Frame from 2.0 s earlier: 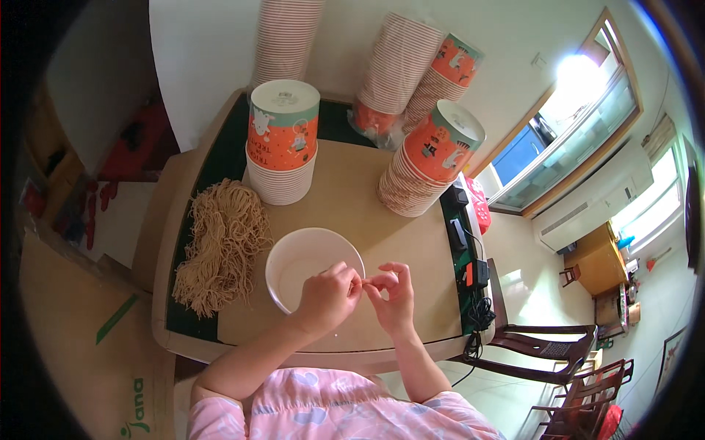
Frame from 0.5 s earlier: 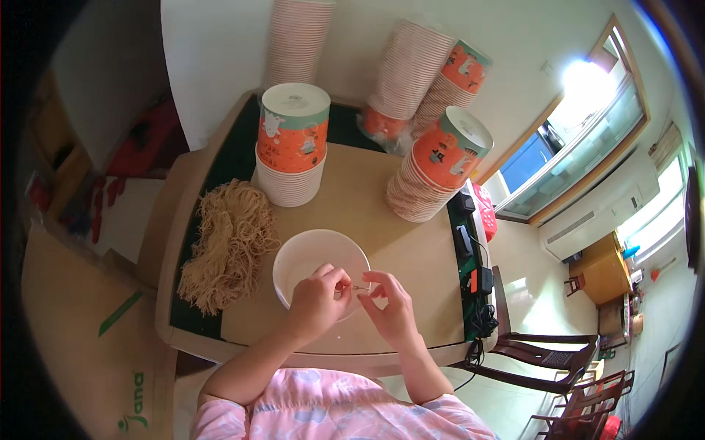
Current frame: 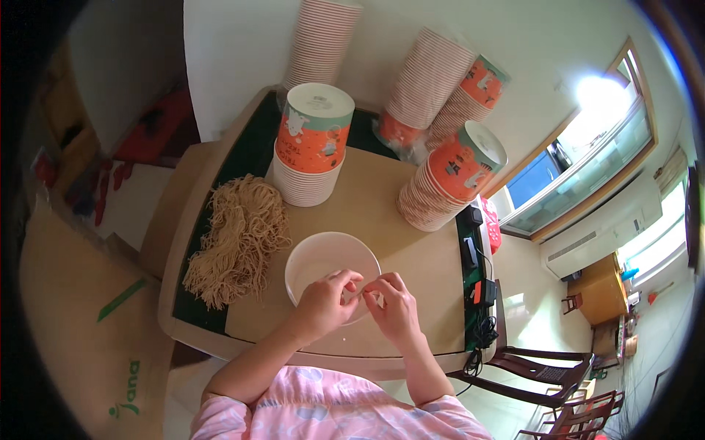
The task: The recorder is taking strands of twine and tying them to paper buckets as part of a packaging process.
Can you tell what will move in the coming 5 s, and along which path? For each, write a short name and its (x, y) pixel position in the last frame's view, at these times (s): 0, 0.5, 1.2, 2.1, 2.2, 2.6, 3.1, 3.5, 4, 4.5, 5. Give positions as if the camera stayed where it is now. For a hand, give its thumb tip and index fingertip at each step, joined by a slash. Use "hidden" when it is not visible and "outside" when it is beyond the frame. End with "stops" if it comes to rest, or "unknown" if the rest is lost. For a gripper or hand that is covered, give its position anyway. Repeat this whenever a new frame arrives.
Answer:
orange paper bucket with white interior: (331, 269) (331, 269) (331, 269) (331, 269) (331, 269) (331, 269) (331, 269) (331, 269) (331, 269) (349, 258) (348, 257)
strand of tan twine: (359, 293) (351, 286) (357, 292) (347, 316) (346, 316) (347, 316) (356, 305) (366, 298) (362, 282) (353, 236) (326, 272)
left hand: (355, 294)/(356, 283) (352, 292)/(356, 275) (357, 295)/(359, 286) (352, 293)/(349, 291) (353, 291)/(349, 290) (356, 289)/(348, 290) (359, 285)/(351, 287) (365, 293)/(364, 296) (343, 282)/(349, 283) (313, 282)/(329, 275) (315, 299)/(331, 281)
right hand: (369, 296)/(368, 291) (359, 292)/(359, 285) (365, 294)/(367, 291) (363, 295)/(364, 292) (362, 296)/(364, 292) (362, 295)/(364, 292) (364, 295)/(367, 291) (371, 295)/(375, 290) (381, 288)/(383, 285) (385, 228)/(384, 222) (308, 329)/(306, 311)

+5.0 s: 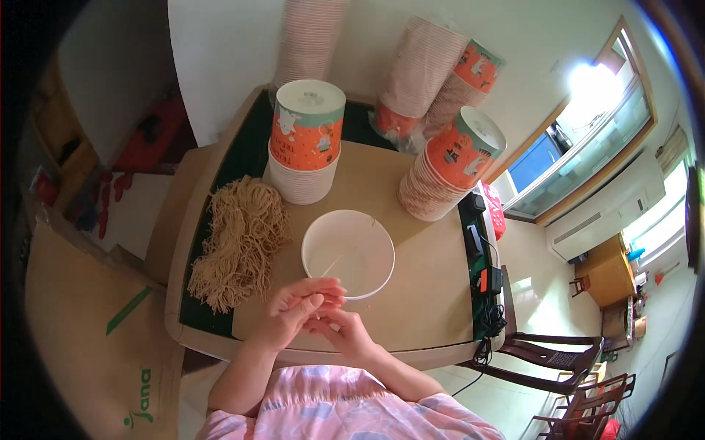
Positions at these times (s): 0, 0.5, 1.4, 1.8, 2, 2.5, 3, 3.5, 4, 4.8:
orange paper bucket with white interior: (348, 254) (347, 238) (336, 234) (338, 233) (335, 232) (336, 234) (337, 236) (339, 238) (345, 244) (333, 253)
strand of tan twine: (328, 271) (355, 285) (343, 300) (341, 295) (355, 276) (355, 275) (357, 277) (357, 277) (364, 285) (370, 286)
left hand: (317, 298)/(333, 280) (333, 283)/(334, 278) (331, 284)/(332, 270) (332, 277)/(337, 262) (340, 276)/(345, 268) (350, 273)/(357, 263) (353, 279)/(359, 267) (354, 279)/(361, 267) (364, 285)/(367, 270) (362, 278)/(361, 278)
right hand: (314, 328)/(311, 310) (378, 298)/(376, 292) (374, 304)/(375, 285) (360, 285)/(357, 284) (361, 283)/(360, 282) (359, 285)/(361, 280) (362, 285)/(364, 281) (363, 284)/(365, 280) (368, 285)/(370, 283) (384, 290)/(386, 283)

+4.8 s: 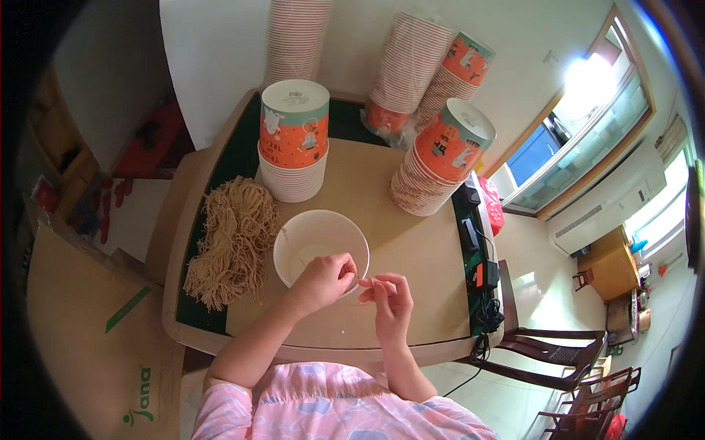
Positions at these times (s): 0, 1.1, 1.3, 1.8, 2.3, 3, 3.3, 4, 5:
orange paper bucket with white interior: (319, 249) (295, 259) stops
strand of tan twine: (359, 280) (348, 276) (352, 277) (357, 275) (360, 276) (348, 271) (340, 278) (354, 278) (350, 288)
left hand: (350, 273)/(350, 273) (343, 278)/(343, 271) (356, 282)/(355, 277) (350, 278)/(349, 277) (351, 278)/(349, 278) (342, 259)/(342, 270) (350, 267)/(346, 286) (348, 275)/(349, 282) (344, 292)/(342, 290)
right hand: (373, 285)/(375, 278) (356, 282)/(360, 274) (358, 279)/(361, 276) (365, 275)/(370, 261) (366, 276)/(368, 276) (352, 281)/(354, 279) (343, 289)/(344, 285) (355, 285)/(358, 281) (350, 294)/(349, 290)

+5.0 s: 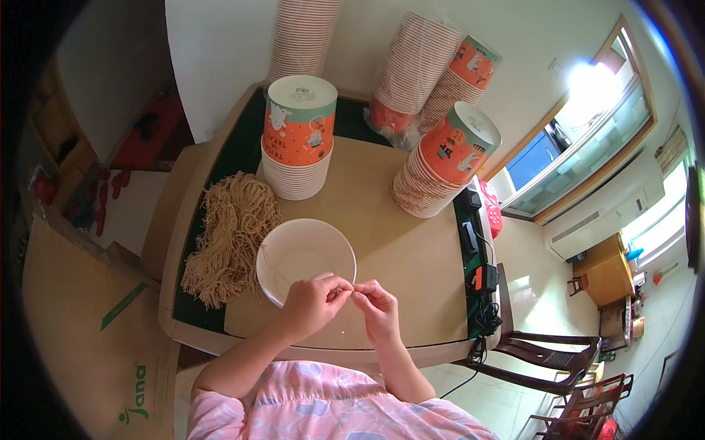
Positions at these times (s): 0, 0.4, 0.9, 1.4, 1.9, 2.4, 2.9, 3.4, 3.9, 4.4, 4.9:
strand of tan twine: (352, 288) (348, 288) (350, 288) (349, 287) (342, 288) (334, 283) (333, 289) stops
left hand: (346, 292)/(345, 290) (344, 291)/(342, 287) (346, 296)/(343, 293) (345, 293)/(339, 295) (336, 287)/(333, 283) (326, 289)/(323, 286) (340, 298)/(331, 297) (329, 288)/(327, 281) (337, 295)/(332, 294) (333, 287)/(328, 289) (328, 282)/(324, 284)
right hand: (352, 295)/(351, 290) (352, 292)/(350, 290) (354, 291)/(351, 288) (352, 294)/(350, 291) (347, 295)/(348, 286) (341, 290)/(345, 285) stops

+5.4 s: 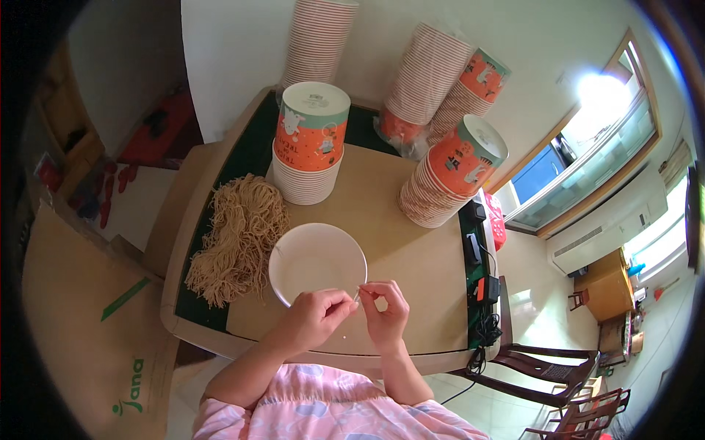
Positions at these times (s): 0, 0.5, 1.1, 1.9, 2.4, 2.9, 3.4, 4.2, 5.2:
orange paper bucket with white interior: (317, 269) (317, 269) (317, 284) (338, 293) (431, 190) (469, 150) stops
strand of tan twine: (357, 297) (358, 286) (364, 256) hidden hidden hidden hidden hidden hidden
left hand: (348, 303)/(344, 308) (349, 288)/(350, 296) (306, 257)/(305, 258) (316, 260)/(301, 260) (323, 259)/(314, 250) (313, 272)/(309, 270) (322, 257)/(319, 254) (276, 160)/(274, 161) (274, 145)/(274, 152)
right hand: (361, 292)/(365, 288) (364, 291)/(369, 288) (368, 249)/(366, 246) (362, 248)/(355, 242) (476, 165)/(477, 151) (483, 137)/(489, 121) (458, 173)/(461, 140) (353, 161)/(351, 163) (350, 152)/(348, 156)

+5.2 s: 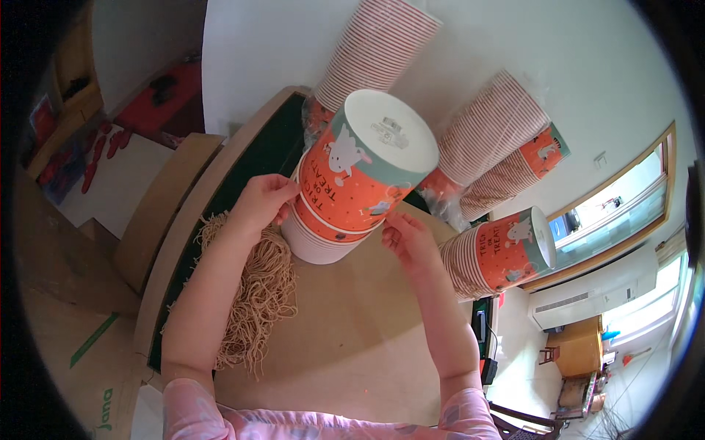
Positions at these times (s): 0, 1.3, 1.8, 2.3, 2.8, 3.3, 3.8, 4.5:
orange paper bucket with white interior: (366, 165) (345, 383) (349, 384) (349, 384) (349, 384) (352, 383) (351, 374) (362, 379)
strand of tan twine: hidden (232, 277) (222, 274) (271, 427) (320, 434) (359, 427) (360, 433) (366, 430)
left hand: (297, 185)/(296, 195) (234, 281)/(229, 277) (194, 225)/(194, 224) outside (258, 427)/(255, 423) (318, 433)/(327, 428) (358, 405)/(363, 389) (360, 420)/(349, 424)
right hand: (390, 214)/(387, 217) (397, 397)/(388, 398) (412, 414)/(406, 416) outside/(288, 431) (402, 416)/(392, 422) (383, 405)/(381, 402) (375, 406)/(373, 401) (370, 431)/(373, 428)

